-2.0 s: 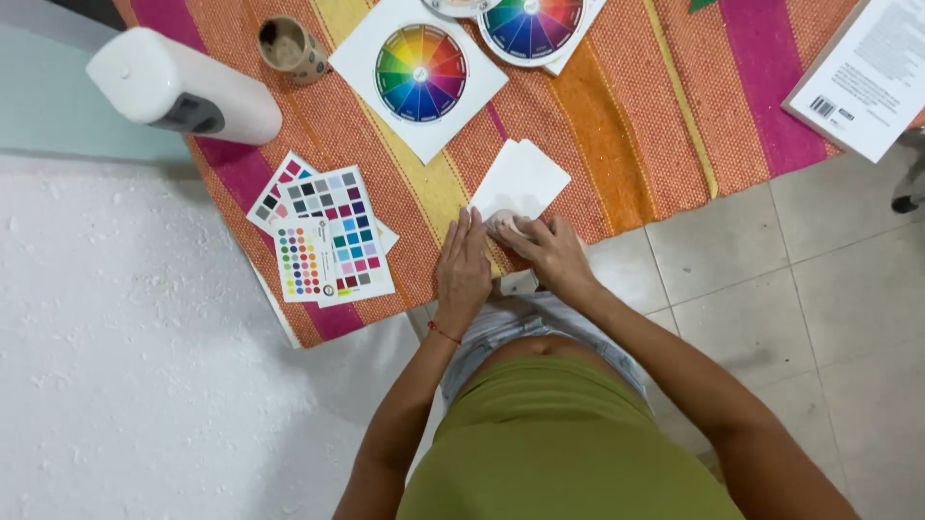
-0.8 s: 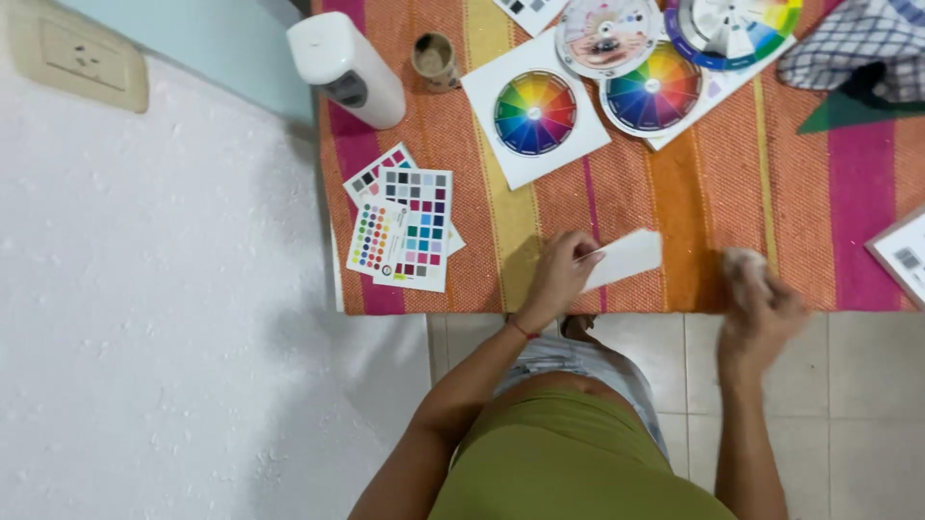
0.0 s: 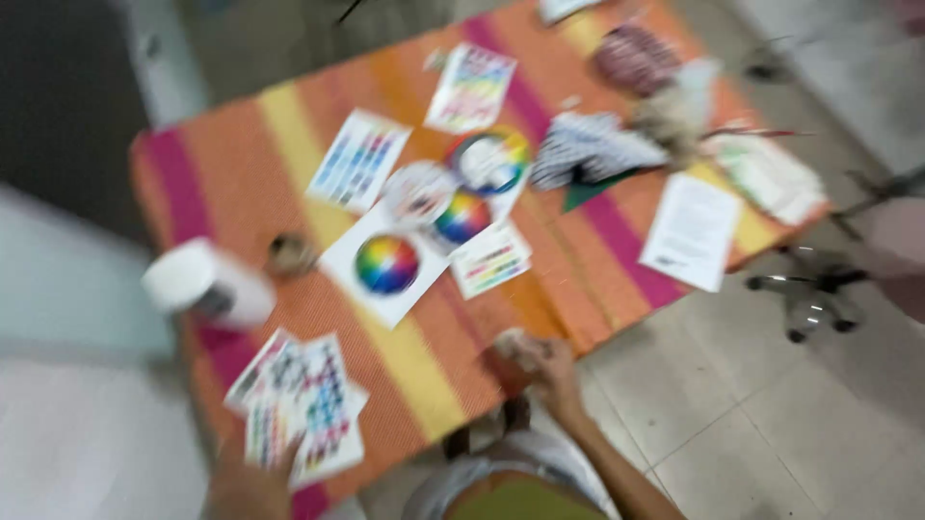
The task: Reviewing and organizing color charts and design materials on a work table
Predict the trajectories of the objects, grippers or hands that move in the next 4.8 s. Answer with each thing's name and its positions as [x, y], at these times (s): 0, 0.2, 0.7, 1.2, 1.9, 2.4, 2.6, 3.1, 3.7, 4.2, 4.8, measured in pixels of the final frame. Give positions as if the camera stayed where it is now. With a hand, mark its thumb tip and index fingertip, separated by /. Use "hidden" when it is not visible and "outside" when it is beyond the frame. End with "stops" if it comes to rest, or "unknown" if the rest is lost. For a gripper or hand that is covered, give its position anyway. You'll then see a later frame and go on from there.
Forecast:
beige wiping cloth: [515, 347] [455, 354] [481, 343] [413, 348] [435, 380] [500, 405] [530, 383] [450, 345] [471, 362] [431, 385] [657, 435]
small palette card with round dots: [275, 430] [320, 409] [429, 357] [431, 343] [433, 356] [444, 356] [455, 361] [447, 368] [450, 370] [457, 363] [468, 391]
right hand: [516, 349]/[511, 360] [464, 364]/[453, 348] [492, 362]/[482, 344] [431, 372]/[406, 357] [448, 373]/[425, 365] [514, 414]/[485, 388] [542, 388]/[524, 361] [455, 375]/[441, 349] [478, 382]/[462, 366] [442, 414]/[425, 398] [657, 440]/[644, 431]

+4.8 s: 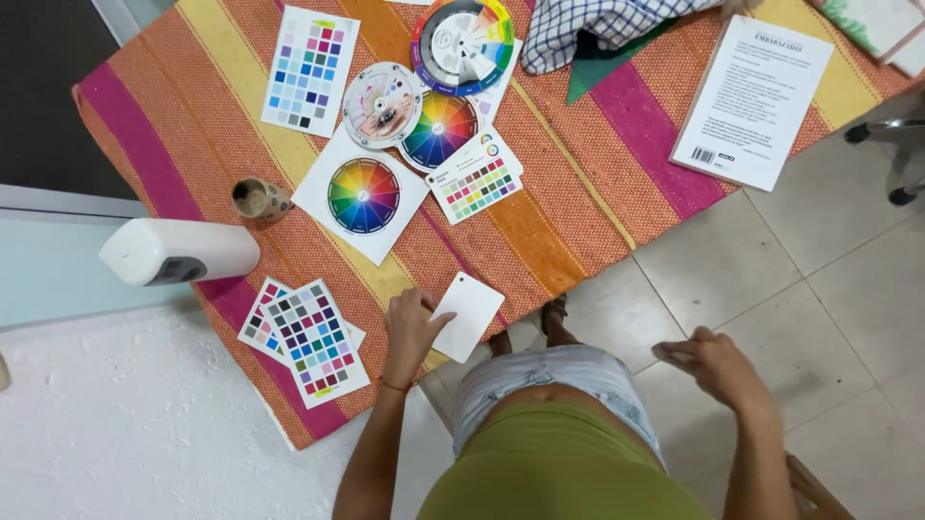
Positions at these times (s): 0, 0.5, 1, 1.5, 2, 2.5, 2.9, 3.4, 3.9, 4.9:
beige wiping cloth: [671, 354] [625, 343] [481, 353] [504, 338] [469, 322] [388, 272] [385, 285] [399, 257] [387, 309] [537, 309]
small palette card with round dots: [465, 316] [495, 220] stops
color chart with purple, blue and gray squares: [317, 342] [317, 342] [317, 342] [320, 338] [383, 331] [415, 309] [411, 318] [417, 317] [417, 315] [434, 318]
left hand: [456, 314]/[434, 307] [492, 274]/[471, 252] [327, 380]/[292, 394] [343, 375]/[290, 386] [342, 361]/[344, 350] [394, 370]/[379, 357] [386, 387]/[376, 367] [389, 378]/[381, 358] [387, 379]/[379, 358] [397, 357]/[387, 352]
right hand: [670, 360]/[658, 349] [642, 341]/[610, 326] [508, 358]/[468, 347] [501, 329]/[484, 321] [459, 334]/[460, 287] [414, 285]/[382, 273] [412, 298]/[376, 287] [411, 279]/[379, 269] [403, 315]/[380, 309] [557, 332]/[529, 306]

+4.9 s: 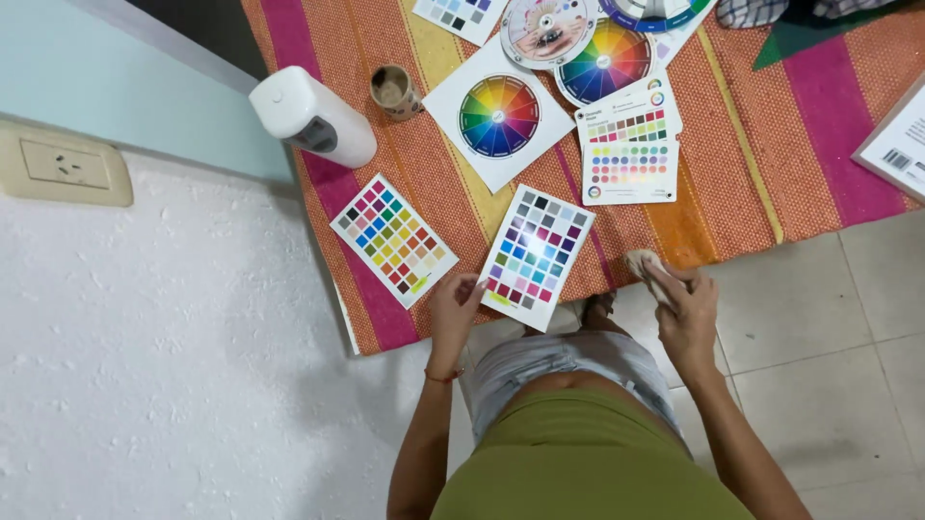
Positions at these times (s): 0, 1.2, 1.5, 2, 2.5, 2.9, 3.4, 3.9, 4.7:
beige wiping cloth: [649, 272] [455, 265] [393, 251] [405, 253] [446, 309] [431, 240] [618, 245] [542, 273] [519, 158]
color chart with purple, blue and gray squares: [535, 256] [510, 178] stops
color chart with yellow, red and teal squares: [393, 240] [426, 256] [444, 263] [436, 256] [448, 254] [465, 259] [468, 246] [405, 234] [427, 265]
left hand: [489, 283]/[478, 278] [373, 251]/[382, 244] [380, 272]/[364, 242] [379, 285]/[362, 249] [404, 274]/[385, 243] [430, 277]/[399, 249] [431, 256]/[400, 230] [407, 294]/[403, 294] [429, 329]/[429, 317]
right hand: [662, 301]/[645, 265] [494, 274]/[460, 258] [423, 248]/[398, 245] [432, 264]/[411, 262] [469, 311]/[449, 315] [458, 241]/[428, 227] [623, 242]/[633, 211] [540, 268]/[544, 238] [537, 169]/[511, 149]

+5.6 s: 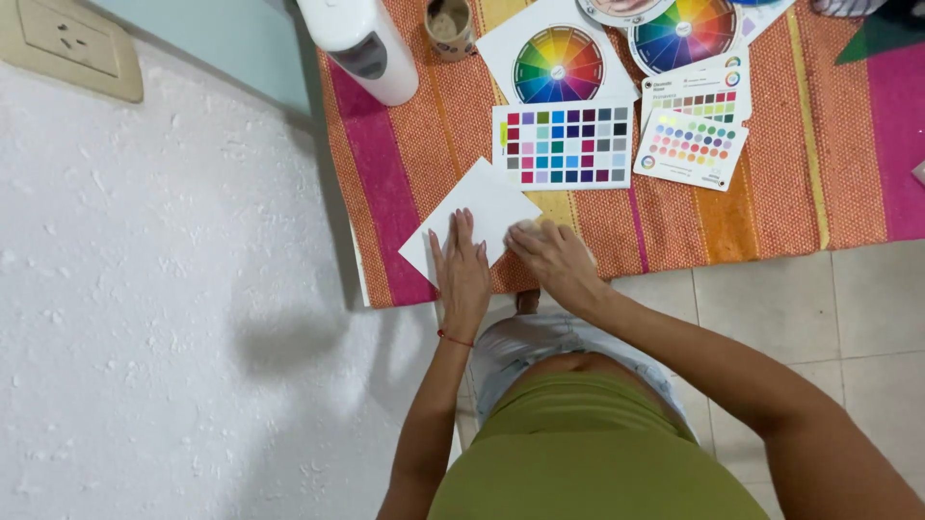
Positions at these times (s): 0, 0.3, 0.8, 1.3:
beige wiping cloth: [523, 233] [694, 324] [827, 172] [914, 168]
color chart with yellow, red and teal squares: [470, 228] [461, 227] [488, 244] hidden
left hand: [483, 239]/[461, 207] [464, 243]/[439, 210] [581, 232]/[572, 187] outside
right hand: [541, 250]/[507, 235] [662, 318]/[628, 308] [816, 205]/[858, 163] outside

